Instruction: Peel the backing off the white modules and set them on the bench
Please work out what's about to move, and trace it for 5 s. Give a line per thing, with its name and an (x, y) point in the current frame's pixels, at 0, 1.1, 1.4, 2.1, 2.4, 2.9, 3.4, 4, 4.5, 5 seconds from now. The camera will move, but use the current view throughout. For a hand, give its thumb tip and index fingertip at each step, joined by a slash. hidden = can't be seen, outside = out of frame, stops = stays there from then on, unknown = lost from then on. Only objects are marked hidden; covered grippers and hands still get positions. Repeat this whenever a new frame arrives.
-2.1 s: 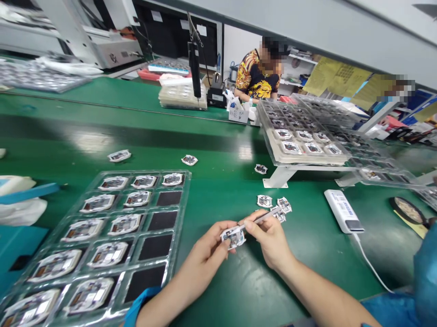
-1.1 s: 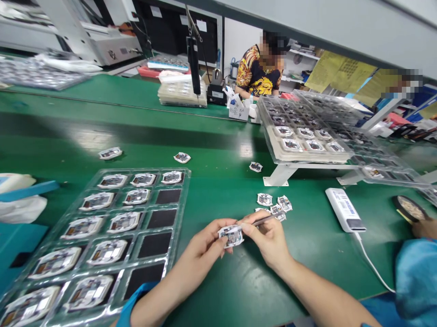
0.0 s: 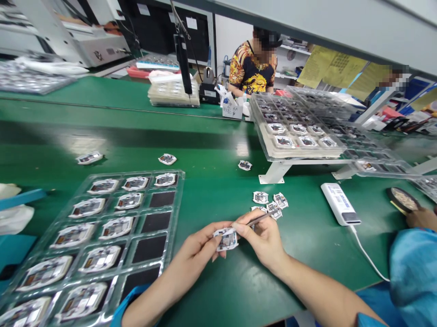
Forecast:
metal tweezers: (255, 221) (258, 220) (255, 221) (254, 225) (253, 225) (253, 224) (251, 229) (256, 227) (256, 226) (252, 225)
left hand: (227, 234)/(235, 228) (227, 224)/(232, 228) (228, 226)/(232, 231) (228, 228)/(232, 235) (229, 228)/(233, 235) (230, 227)/(231, 237) (230, 228)/(231, 238) (231, 228)/(229, 239) (232, 228)/(231, 237) (229, 230)/(232, 233)
right hand: (236, 225)/(239, 225) (237, 225)/(240, 222) (236, 227)/(239, 226) (236, 231)/(237, 232) (237, 229)/(238, 231) (233, 234)/(235, 231) (234, 233)/(236, 235) (235, 232)/(237, 233) (235, 233)/(236, 233) (236, 230)/(238, 229)

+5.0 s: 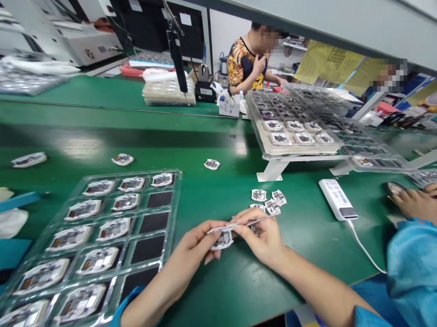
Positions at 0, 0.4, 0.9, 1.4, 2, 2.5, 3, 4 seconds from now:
metal tweezers: (250, 223) (254, 226) (255, 225) (253, 228) (258, 220) (257, 218) (250, 223) (257, 238)
white watch module: (222, 238) (221, 240) (220, 240) (219, 237) (218, 233) (153, 157) (110, 156) (122, 144)
left hand: (227, 228)/(230, 231) (228, 230)/(231, 232) (226, 230)/(231, 230) (224, 227)/(229, 229) (226, 242)/(220, 230) (161, 157)/(156, 150) (110, 155)/(103, 150) (206, 160)/(199, 152)
right hand: (234, 228)/(236, 227) (233, 231)/(235, 234) (234, 230)/(235, 232) (232, 233)/(233, 233) (240, 224)/(242, 222) (242, 220)/(241, 221) (235, 225)/(235, 225) (240, 251)/(239, 242)

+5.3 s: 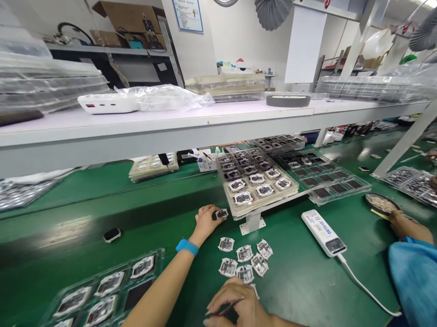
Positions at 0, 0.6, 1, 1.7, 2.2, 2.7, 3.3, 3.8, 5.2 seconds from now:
metal tweezers: (224, 310) (235, 273) (219, 276) (216, 277) (218, 285) (222, 279) (228, 276) (227, 278) (223, 282)
white watch module: (221, 214) (181, 300) (167, 310) (172, 310) (178, 315) (181, 315) (177, 315) (182, 312) (185, 312)
left hand: (224, 212)/(221, 209) (207, 300)/(207, 272) (200, 309)/(203, 278) (199, 303)/(209, 287) (209, 313)/(215, 292) (203, 300)/(213, 293) (200, 294)/(210, 294) (211, 306)/(212, 296) (204, 303)/(213, 294)
right hand: outside/(206, 315) (220, 280)/(223, 276) (206, 285)/(210, 282) (211, 286)/(213, 281) (202, 300)/(204, 299) (213, 287)/(217, 285) (216, 283)/(222, 282) (213, 287)/(218, 286) (212, 292)/(219, 287)

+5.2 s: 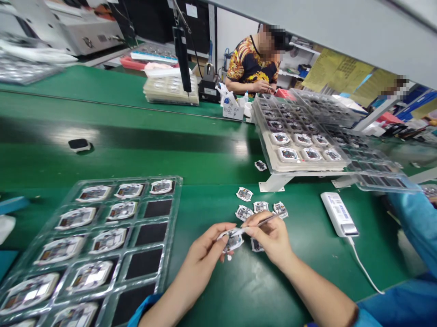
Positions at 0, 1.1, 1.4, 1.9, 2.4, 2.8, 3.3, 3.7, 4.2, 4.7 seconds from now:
right hand: (245, 229)/(250, 227) (246, 229)/(249, 230) (242, 233)/(244, 234) (238, 232)/(242, 232) (241, 226)/(243, 227) (243, 226)/(245, 226) (243, 227)/(245, 227) (242, 229)/(245, 229) (245, 228)/(246, 226) (244, 231)/(245, 230)

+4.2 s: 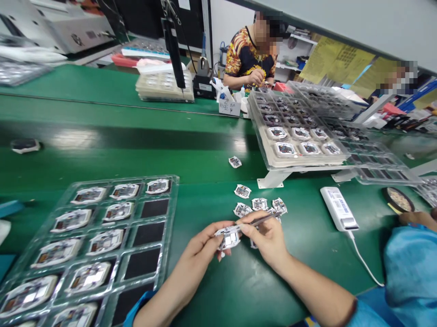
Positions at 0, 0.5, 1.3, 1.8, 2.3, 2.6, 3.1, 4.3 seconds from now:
metal tweezers: (255, 222) (256, 224) (261, 244) (260, 229) (257, 226) (256, 228) (258, 225) (258, 221)
white watch module: (228, 237) (224, 248) (218, 253) (221, 251) (223, 248) (221, 250) (224, 245) (213, 201)
left hand: (229, 234)/(234, 227) (231, 228)/(235, 233) (231, 230)/(232, 236) (230, 231)/(234, 236) (233, 231)/(233, 238) (231, 231)/(232, 238) (231, 233)/(233, 233) (217, 207)/(215, 199)
right hand: (241, 226)/(243, 224) (240, 229)/(242, 228) (236, 247)/(236, 249) (241, 234)/(242, 234) (240, 231)/(241, 231) (240, 234)/(240, 235) (243, 229)/(244, 229) (246, 224)/(248, 221)

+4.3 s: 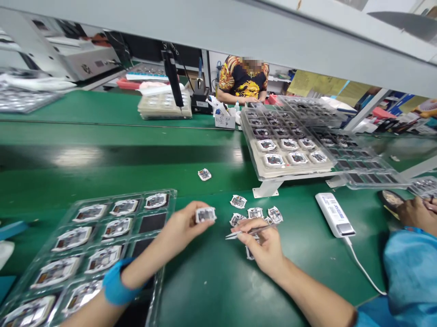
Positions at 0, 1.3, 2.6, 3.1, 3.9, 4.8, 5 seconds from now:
white watch module: (206, 214) (134, 184) stops
white watch module: (204, 174) (227, 253) (214, 252) (217, 250) (217, 249) (219, 246) (218, 251)
left hand: (212, 219)/(210, 212) (232, 260)/(232, 240) (224, 244)/(224, 241) (224, 249)/(226, 241) (224, 251)/(226, 241) (220, 239)/(224, 237) (220, 240)/(225, 242)
right hand: (238, 235)/(240, 232) (240, 241)/(240, 239) (234, 233)/(238, 232) (235, 233)/(238, 233) (236, 237)/(238, 234) (234, 240)/(235, 240) (232, 240)/(234, 239)

